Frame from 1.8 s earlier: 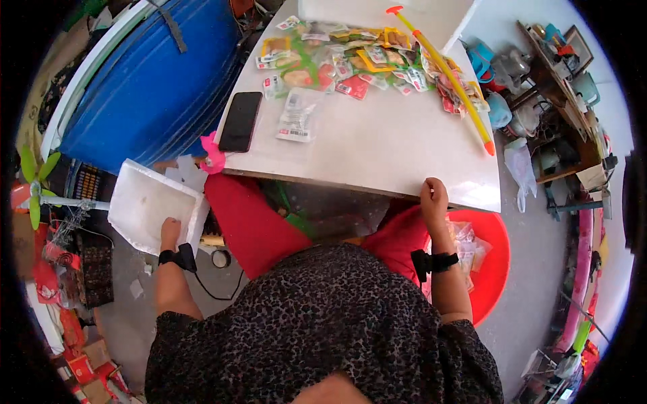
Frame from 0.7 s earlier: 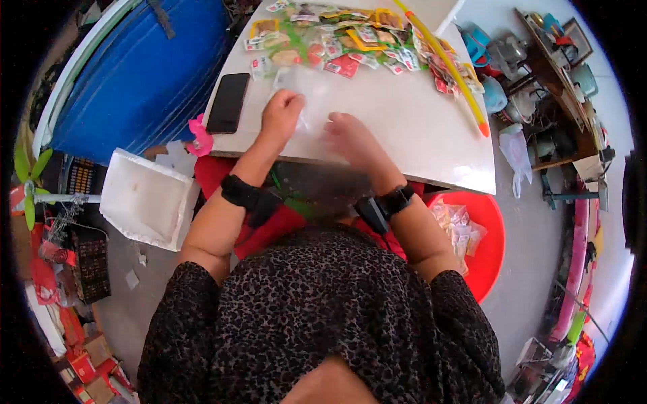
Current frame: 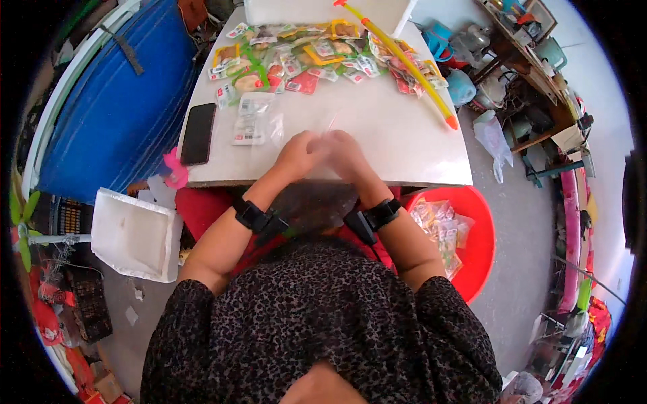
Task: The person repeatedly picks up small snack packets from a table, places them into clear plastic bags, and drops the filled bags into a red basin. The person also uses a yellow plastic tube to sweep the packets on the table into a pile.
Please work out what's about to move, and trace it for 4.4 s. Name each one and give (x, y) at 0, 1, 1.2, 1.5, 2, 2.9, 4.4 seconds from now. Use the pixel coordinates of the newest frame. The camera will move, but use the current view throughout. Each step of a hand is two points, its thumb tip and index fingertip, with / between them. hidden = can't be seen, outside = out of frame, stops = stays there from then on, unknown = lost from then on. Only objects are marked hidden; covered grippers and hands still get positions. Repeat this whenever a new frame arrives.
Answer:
clear plastic bag: (301, 126) (280, 125) (273, 123) (273, 122) (275, 121) (293, 124) (300, 135)
yellow snack packet: (322, 54) (322, 54) (322, 54) hidden hidden (384, 149) (349, 160)
green snack packet: (344, 48) (344, 48) (344, 48) (339, 50) (346, 76) (367, 114) (367, 114)
left hand: (324, 150)/(316, 146) (302, 146)/(301, 137) (301, 148)/(301, 138) (301, 147)/(299, 136) (301, 146)/(300, 135) (312, 149)/(308, 148) (326, 156)/(337, 145)
right hand: (320, 141)/(318, 143) (326, 109)/(327, 109) (326, 73)/(330, 64) (317, 60)/(320, 54) (355, 98)/(354, 96) (405, 158)/(401, 150) (357, 162)/(355, 152)

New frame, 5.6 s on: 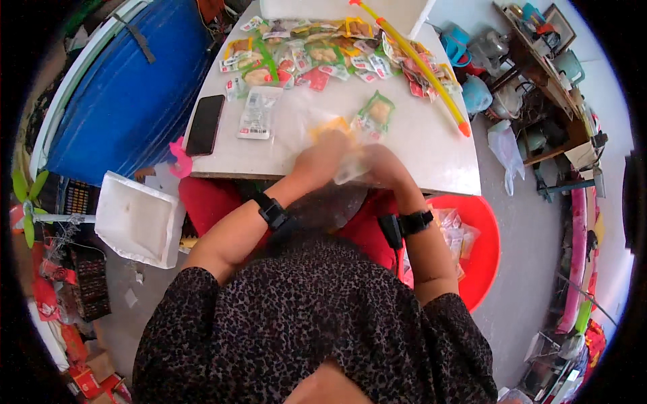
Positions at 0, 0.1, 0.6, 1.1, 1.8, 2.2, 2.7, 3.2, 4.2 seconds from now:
clear plastic bag: (318, 126) (318, 124) (311, 122) (313, 119) (309, 123) (311, 131) (311, 131) (311, 127) (317, 141)
yellow snack packet: (338, 144) (337, 146) (314, 126) (314, 124) (312, 127) (314, 131) (314, 131) (314, 128) (318, 126)
yellow snack packet: (347, 46) (347, 46) (347, 46) (341, 44) (376, 77) (344, 197) (362, 171) (375, 166) (319, 147)
left hand: (343, 155)/(344, 149) (341, 155)/(342, 150) (334, 159)/(333, 155) (335, 163)/(333, 160) (339, 159)/(335, 155) (355, 189)/(356, 178) (359, 171)/(367, 162) (327, 158)/(320, 154) (333, 177)/(329, 173)
right hand: (358, 163)/(352, 159) (365, 170)/(360, 171) (369, 114)/(369, 109) (348, 53)/(351, 52) (408, 73)/(407, 72) (368, 161)/(366, 158) (383, 187)/(380, 179) (392, 175)/(390, 172) (353, 168)/(351, 162)

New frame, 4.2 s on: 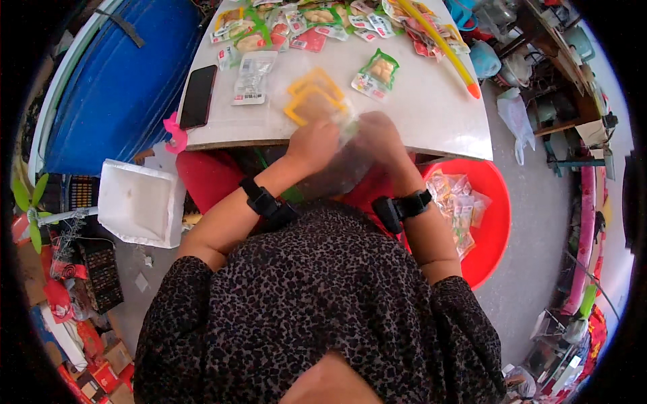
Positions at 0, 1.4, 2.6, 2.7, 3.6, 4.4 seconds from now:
clear plastic bag: (316, 101) (340, 107) (468, 217) (463, 224) hidden hidden
yellow snack packet: (316, 85) (334, 108) (462, 219) (457, 225) hidden hidden
yellow snack packet: (318, 108) (342, 109) (463, 224) (458, 231) hidden hidden
left hand: (335, 139)/(331, 135) (307, 104)/(309, 98) (287, 182)/(286, 180) (283, 182)/(282, 180) (248, 168)/(250, 166) (164, 212)/(161, 214)
right hand: (357, 130)/(355, 123) (384, 96)/(382, 92) (475, 218)/(475, 219) (469, 233)/(469, 233) (428, 138)/(429, 134) (363, 103)/(369, 90)

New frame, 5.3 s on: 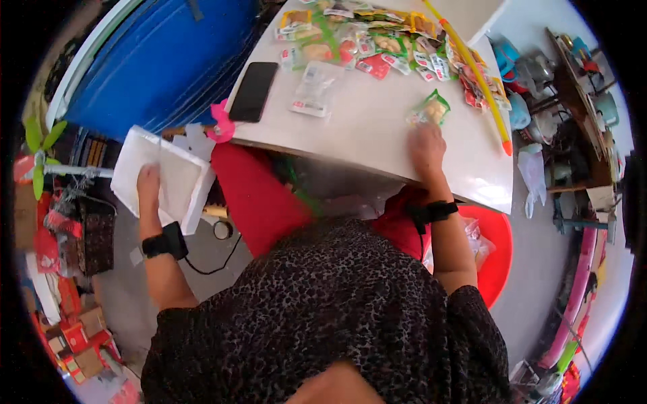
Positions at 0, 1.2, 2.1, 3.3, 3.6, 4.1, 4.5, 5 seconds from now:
clear plastic bag: (164, 160) (331, 108) (349, 105) (360, 116) (360, 115) (362, 114) (370, 119) (369, 113)
green snack packet: (431, 110) (430, 111) (430, 111) (418, 130) (419, 132) (419, 136) (412, 141) (398, 133)
left hand: (156, 169)/(159, 174) (345, 114)/(337, 115) (370, 134)/(363, 126) (389, 129)/(383, 124) (391, 132)/(388, 125) (394, 136)/(391, 126) (399, 141)/(401, 133) (402, 146)/(404, 140)
right hand: (413, 136)/(419, 127) (360, 124)/(356, 129) (375, 125)/(375, 122) (430, 138)/(427, 131) (431, 140)/(430, 141) (429, 144)/(433, 145) (419, 139)/(420, 140) (411, 150)/(412, 145)

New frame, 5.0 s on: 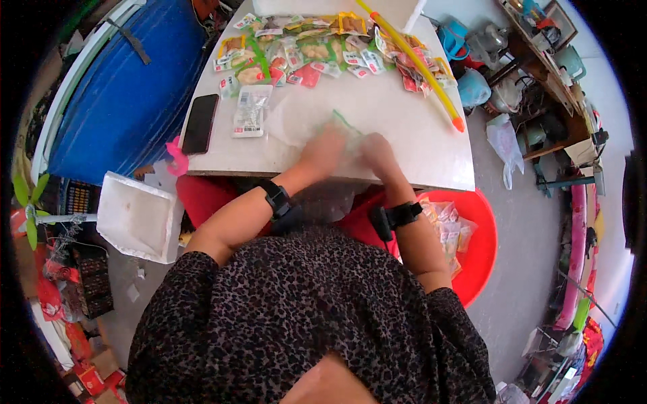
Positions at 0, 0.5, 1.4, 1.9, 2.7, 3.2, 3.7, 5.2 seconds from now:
clear plastic bag: (308, 123) (312, 117) (311, 122) (310, 125) (315, 129) (318, 129) (313, 129) (337, 167)
green snack packet: (342, 136) (325, 118) (324, 118) (325, 120) (325, 121) (329, 119) (328, 120) (337, 181)
green snack packet: (315, 52) (315, 52) (320, 53) (390, 138) (365, 134) (322, 139) (315, 139) (336, 193)
left hand: (343, 149)/(345, 142) (340, 150)/(339, 149) (340, 152)/(337, 152) (336, 153)/(332, 153) (347, 147)/(343, 147) (342, 161)/(340, 160) (332, 179)/(335, 159) (315, 133)/(321, 132)
right hand: (357, 150)/(358, 145) (364, 97)/(367, 94) (333, 61)/(337, 60) (398, 151)/(399, 143) (359, 151)/(358, 145) (351, 162)/(353, 162) (373, 138)/(374, 121) (373, 156)/(380, 151)

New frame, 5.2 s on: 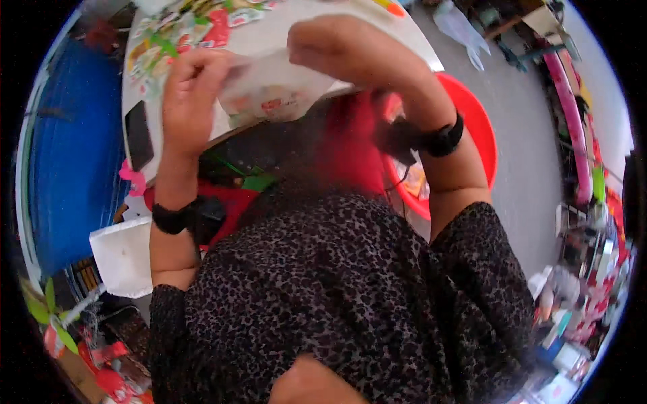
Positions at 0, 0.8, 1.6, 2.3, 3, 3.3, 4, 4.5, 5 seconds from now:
clear plastic bag: (263, 86) (438, 151) hidden hidden hidden hidden hidden hidden hidden
clear plastic bag: hidden hidden hidden hidden hidden (138, 243) (187, 92) (200, 80) (209, 75)
left hand: (219, 63)/(227, 59) (246, 172)/(246, 171) (133, 211)/(129, 209) (156, 246)/(155, 249) (159, 250)/(159, 252) (135, 255)/(139, 255) (213, 83)/(215, 85) (235, 79)/(232, 81) (236, 79)/(235, 83)
right hand: (299, 56)/(306, 49) (451, 157)/(452, 156) (404, 100)/(406, 100) (381, 75)/(381, 72) (348, 66)/(348, 64) (345, 67)/(345, 64) (223, 74)/(225, 76) (243, 77)/(245, 74) (247, 85)/(248, 77)

